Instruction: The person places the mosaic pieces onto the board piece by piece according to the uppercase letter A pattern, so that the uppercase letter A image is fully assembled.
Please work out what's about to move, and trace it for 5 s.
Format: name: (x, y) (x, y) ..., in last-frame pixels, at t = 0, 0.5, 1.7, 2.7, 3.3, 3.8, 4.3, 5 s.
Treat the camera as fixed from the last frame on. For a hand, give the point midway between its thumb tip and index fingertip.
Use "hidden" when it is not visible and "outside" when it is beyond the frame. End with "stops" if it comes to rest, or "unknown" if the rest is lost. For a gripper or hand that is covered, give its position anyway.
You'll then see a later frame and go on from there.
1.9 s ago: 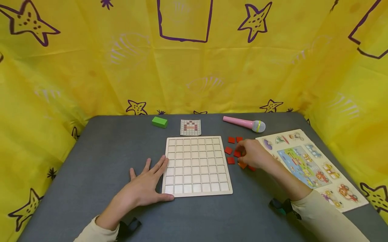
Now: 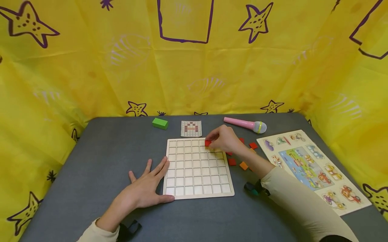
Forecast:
red square mosaic tile: (208, 143) (200, 141) (195, 142) stops
right hand: (206, 144) (198, 142) (193, 144) (193, 145) (200, 140) (221, 138) (230, 141) (231, 142)

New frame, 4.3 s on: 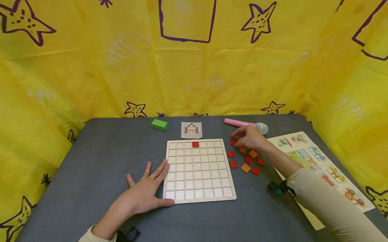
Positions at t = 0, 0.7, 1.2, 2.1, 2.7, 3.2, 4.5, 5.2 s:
red square mosaic tile: (233, 143) (234, 142) (232, 140) (219, 140) (210, 144) (206, 148) (204, 151) (204, 150)
right hand: (232, 143) (233, 144) (232, 141) (217, 142) (208, 147) (205, 150) (202, 153) (202, 153)

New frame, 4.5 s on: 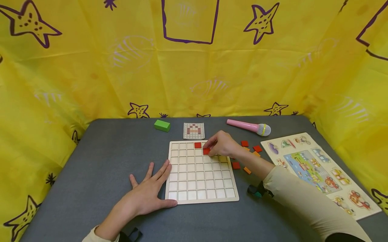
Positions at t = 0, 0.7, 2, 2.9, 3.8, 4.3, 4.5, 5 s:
right hand: (205, 154) (204, 154) (224, 145) (232, 155) (233, 156) (234, 155) (234, 155) (230, 154)

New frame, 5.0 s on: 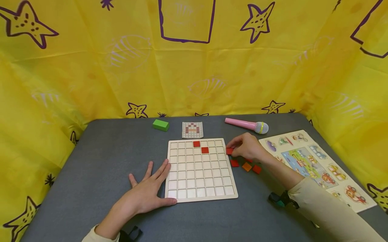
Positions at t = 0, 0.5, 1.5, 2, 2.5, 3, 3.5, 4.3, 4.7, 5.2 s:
red square mosaic tile: (229, 151) (220, 149) (200, 150) (193, 149) (190, 150) stops
right hand: (229, 153) (218, 151) (199, 152) (191, 152) (189, 152) (188, 152) (187, 153) (188, 153) (191, 150) (201, 149)

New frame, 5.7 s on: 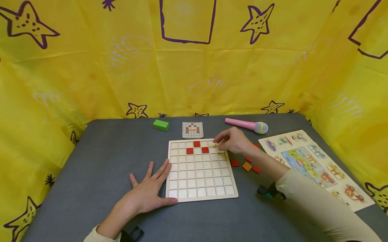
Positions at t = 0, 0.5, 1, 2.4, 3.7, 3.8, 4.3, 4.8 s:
red square mosaic tile: (243, 141) (243, 141) (243, 141) (241, 140) (233, 144) (232, 144) (228, 147) (225, 150)
right hand: (215, 146) (231, 142) (243, 140) (241, 141) (231, 145) (231, 146) (227, 149) (222, 152)

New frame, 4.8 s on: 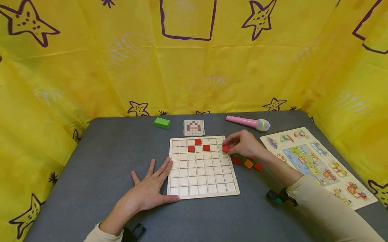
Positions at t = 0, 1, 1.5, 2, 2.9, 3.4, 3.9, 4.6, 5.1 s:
red square mosaic tile: (226, 148) (218, 153) stops
right hand: (224, 150) (217, 154) (215, 156) (215, 156) (214, 156) (214, 156) (217, 149) (228, 152) (233, 158)

